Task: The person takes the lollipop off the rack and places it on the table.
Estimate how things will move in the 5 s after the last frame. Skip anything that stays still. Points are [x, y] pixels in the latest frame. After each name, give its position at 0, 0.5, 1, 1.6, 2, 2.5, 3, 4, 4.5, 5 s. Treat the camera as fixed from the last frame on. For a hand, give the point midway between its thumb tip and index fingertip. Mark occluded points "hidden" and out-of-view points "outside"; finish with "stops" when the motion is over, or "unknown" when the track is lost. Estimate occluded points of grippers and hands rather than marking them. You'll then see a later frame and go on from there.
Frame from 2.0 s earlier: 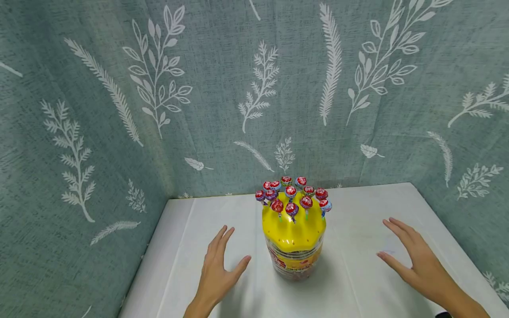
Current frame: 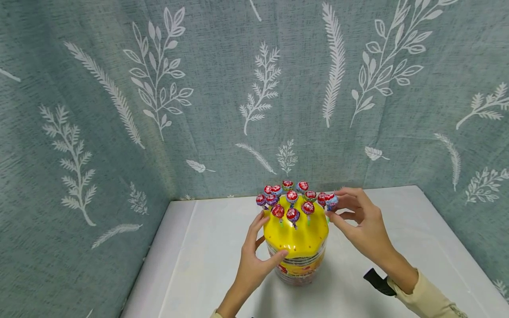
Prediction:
blue-wrapped lollipop: [332, 202] [340, 191] [338, 195] [334, 205] [331, 210] [330, 218] stops
right hand: [325, 204] [332, 195] [329, 197] [325, 206] [323, 210] [322, 218] [321, 220] [325, 216] [326, 203] [325, 195]

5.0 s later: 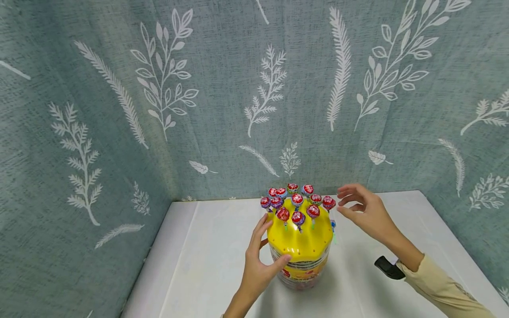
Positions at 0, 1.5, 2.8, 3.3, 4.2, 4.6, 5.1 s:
dark red lollipop with yellow stick: [328, 203] [335, 193] [343, 196] [343, 203] [341, 214] [341, 219] [341, 221]
right hand: [329, 198] [327, 196] [334, 196] [334, 203] [334, 215] [334, 220] [334, 222]

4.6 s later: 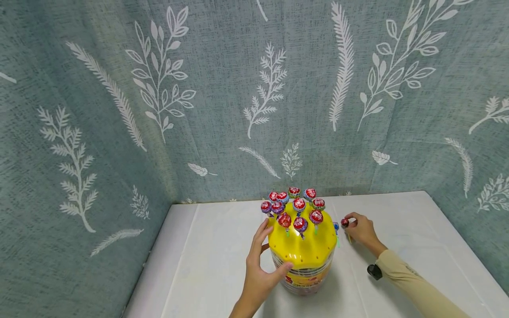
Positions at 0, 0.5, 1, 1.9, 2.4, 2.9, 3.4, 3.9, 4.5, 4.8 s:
green and red lollipop: [319, 204] [319, 204] [319, 204] [319, 204] [319, 204] [319, 204] [318, 204] [319, 203] [335, 193] [340, 195]
right hand: [338, 223] [337, 225] [338, 223] [339, 202] [332, 197] [323, 205] [313, 208] [314, 207] [329, 197] [335, 199]

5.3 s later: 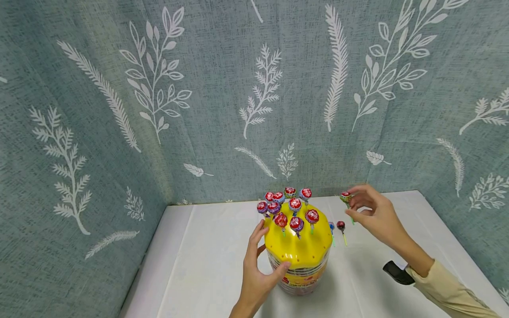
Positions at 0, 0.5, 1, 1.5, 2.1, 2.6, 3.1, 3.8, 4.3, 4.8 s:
green and red lollipop: [346, 197] [353, 201] [355, 208] [355, 215] [354, 225] stops
right hand: [339, 200] [345, 205] [347, 210] [347, 216] [346, 225] [346, 225] [349, 215] [343, 202] [333, 200] [321, 209]

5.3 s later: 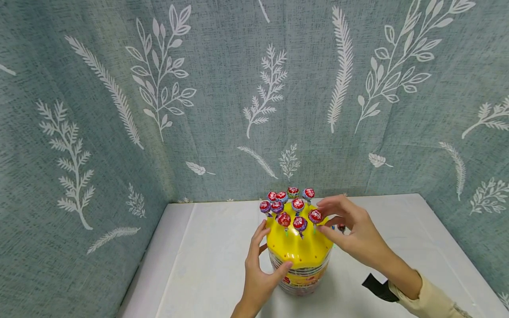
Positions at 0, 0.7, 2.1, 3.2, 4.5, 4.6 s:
red lollipop with green stick: [316, 216] [316, 213] [354, 203] [363, 210] [366, 225] [366, 225]
right hand: [310, 216] [307, 216] [345, 204] [354, 211] [359, 226] [359, 226]

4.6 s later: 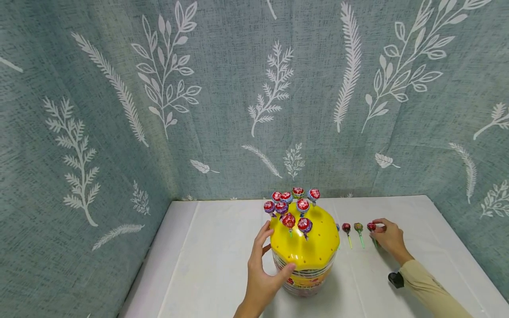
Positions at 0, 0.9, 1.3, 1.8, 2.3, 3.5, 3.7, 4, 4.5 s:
blue and red lollipop with yellow stick: [314, 194] [314, 194] [314, 194] [314, 194] [314, 194] [318, 187] [325, 185] [334, 186] [347, 191]
right hand: [364, 227] [355, 207] [347, 199] [333, 197] [314, 197] [312, 191] [317, 190] [327, 190] [339, 194]

